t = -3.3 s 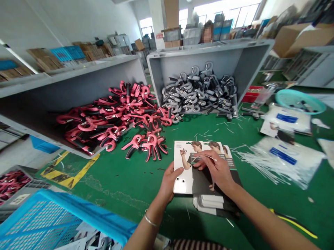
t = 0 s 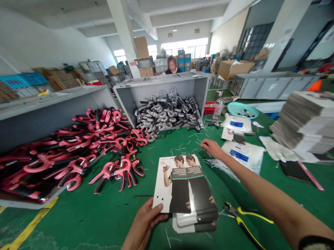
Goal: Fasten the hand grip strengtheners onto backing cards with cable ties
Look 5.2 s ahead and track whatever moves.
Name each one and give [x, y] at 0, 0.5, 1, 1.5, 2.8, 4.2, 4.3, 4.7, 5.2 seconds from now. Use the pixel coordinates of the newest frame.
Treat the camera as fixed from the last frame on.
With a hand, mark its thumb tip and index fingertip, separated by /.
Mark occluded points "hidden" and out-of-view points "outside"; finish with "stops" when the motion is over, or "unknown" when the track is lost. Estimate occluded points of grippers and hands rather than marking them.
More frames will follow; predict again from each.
printed backing card: [173, 185] [171, 195] [178, 200] [179, 202] [178, 184] [177, 186] [177, 186] [178, 184] [179, 184]
white cable tie: [201, 144] [198, 156] [168, 178] [164, 182] [165, 169] [162, 171] [162, 171] [163, 172] [163, 175]
left hand: [163, 202]/[165, 195] [155, 192]/[159, 186] [162, 192]/[165, 186] [152, 187]/[162, 185] [162, 196]/[163, 193] [165, 182]/[166, 177] [165, 182]/[166, 177] [164, 181]/[163, 173] [166, 183]/[166, 176]
right hand: [200, 145]/[200, 147] [196, 152]/[196, 156] [174, 180]/[173, 180] [171, 182]/[168, 185] [170, 170]/[166, 168] [170, 169]/[164, 171] [170, 170]/[165, 174] [168, 174]/[166, 174] [167, 177]/[165, 177]

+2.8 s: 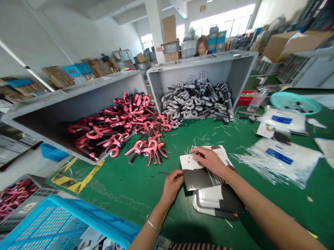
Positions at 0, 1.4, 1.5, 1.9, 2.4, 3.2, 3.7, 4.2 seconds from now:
printed backing card: [202, 171] [201, 172] [201, 172] [202, 171] [204, 171] [206, 173] [211, 172] [220, 176]
white cable tie: [190, 155] [188, 155] [188, 156] [189, 157] [189, 160] [186, 162] hidden hidden
left hand: [185, 177]/[187, 176] [189, 167]/[189, 163] [188, 167]/[189, 162] [188, 165]/[187, 158] [190, 167]/[190, 162] [182, 159]/[181, 157] [198, 186]/[190, 173] [163, 163]/[161, 158]
right hand: [195, 157]/[191, 154] [196, 155]/[190, 156] [196, 156]/[190, 159] [194, 160]/[191, 159] [192, 162]/[191, 162] [188, 163]/[189, 164] [243, 161]/[239, 160] [241, 159]/[240, 156]

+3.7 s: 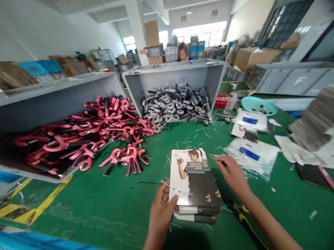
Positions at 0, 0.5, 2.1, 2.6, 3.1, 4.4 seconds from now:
pink hand grip strengthener: [131, 158] [131, 158] [204, 180] [202, 180] [199, 180] [201, 178]
left hand: [176, 193]/[170, 180] [141, 172]/[139, 167] [192, 176]/[191, 180] unknown
right hand: [218, 162]/[215, 161] [218, 159]/[217, 156] [214, 184]/[216, 180] unknown

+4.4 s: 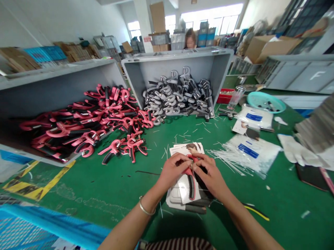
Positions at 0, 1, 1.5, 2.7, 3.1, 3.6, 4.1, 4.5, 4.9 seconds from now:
left hand: [190, 163]/[191, 163] [178, 189]/[177, 186] [182, 188]/[183, 187] [180, 186]/[182, 187] [182, 189]/[184, 191] [182, 187]/[183, 188] [180, 186]/[181, 187] [183, 190]/[186, 192] [183, 190]/[181, 195]
right hand: [194, 166]/[193, 170] [188, 189]/[188, 190] [188, 188]/[185, 189] [190, 187]/[191, 191] [188, 188]/[191, 192] [188, 187]/[191, 191] [189, 187]/[191, 191] [187, 188]/[190, 191] [186, 188]/[187, 192]

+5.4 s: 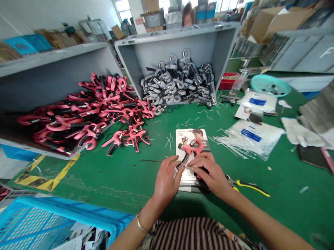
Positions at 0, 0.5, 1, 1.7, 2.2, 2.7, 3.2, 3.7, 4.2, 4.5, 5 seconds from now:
printed backing card: [193, 156] [190, 155] [197, 158] [194, 149] [190, 135] [200, 135] [199, 138] [190, 144] [194, 148] [193, 144] [162, 124]
pink hand grip strengthener: [191, 153] [186, 158] [200, 161] [197, 156] [192, 141] [196, 139] [198, 143] [190, 150] [192, 154] [191, 149] [168, 126]
yellow-handled cutting pliers: [244, 187] [243, 191] [233, 185] [223, 170] [213, 153] [217, 157] [214, 174] [211, 175] [213, 171] [211, 164] [208, 161]
left hand: [183, 169]/[184, 164] [174, 160]/[169, 154] [187, 155]/[186, 154] [184, 155]/[185, 151] [180, 138]/[181, 137] [184, 133]/[184, 132] [189, 142]/[192, 139] [180, 146]/[183, 142] [183, 148]/[187, 144] [185, 143]/[187, 142] [162, 130]/[158, 125]
right hand: [193, 169]/[191, 172] [245, 200]/[245, 186] [237, 190]/[226, 191] [225, 168]/[220, 179] [211, 154]/[212, 161] [215, 164]/[209, 168] [217, 178]/[203, 175] [216, 183]/[205, 183] [212, 177]/[211, 183] [212, 167]/[207, 165] [208, 166]/[207, 150]

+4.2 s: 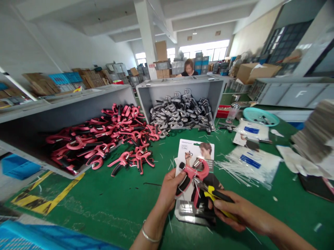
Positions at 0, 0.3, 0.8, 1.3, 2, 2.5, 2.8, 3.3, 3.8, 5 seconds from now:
printed backing card: [196, 170] [194, 167] [170, 150] [171, 152] [159, 162] [95, 199] stops
pink hand grip strengthener: [194, 176] [193, 172] [174, 150] [176, 154] [160, 165] [87, 207] stops
yellow-handled cutting pliers: [214, 195] [212, 188] [208, 184] [198, 188] [213, 196] [237, 209] [241, 206] stops
pink hand grip strengthener: [121, 161] [121, 161] [121, 161] [121, 161] [121, 161] [121, 161] [123, 160] [153, 168] stops
printed backing card: hidden hidden hidden hidden [196, 179] [196, 179] [196, 179] [196, 179] [181, 170] [177, 180]
white cable tie: hidden hidden hidden hidden hidden hidden hidden [228, 168] [223, 168] [178, 170]
left hand: [186, 170]/[189, 167] [188, 166]/[189, 165] [168, 154]/[164, 148] [171, 159]/[166, 151] [153, 165]/[154, 162] [79, 181]/[80, 177] [126, 166]/[124, 165] [164, 168]/[163, 163] [171, 166]/[168, 163] [170, 195]/[169, 189]
right hand: [213, 201]/[213, 209] [213, 191]/[208, 189] [209, 190]/[207, 174] [197, 194]/[197, 176] [214, 206]/[209, 196] [237, 220]/[238, 200] [238, 190]/[235, 185] [229, 170]/[229, 173] [227, 163]/[226, 165] [179, 171]/[178, 173]

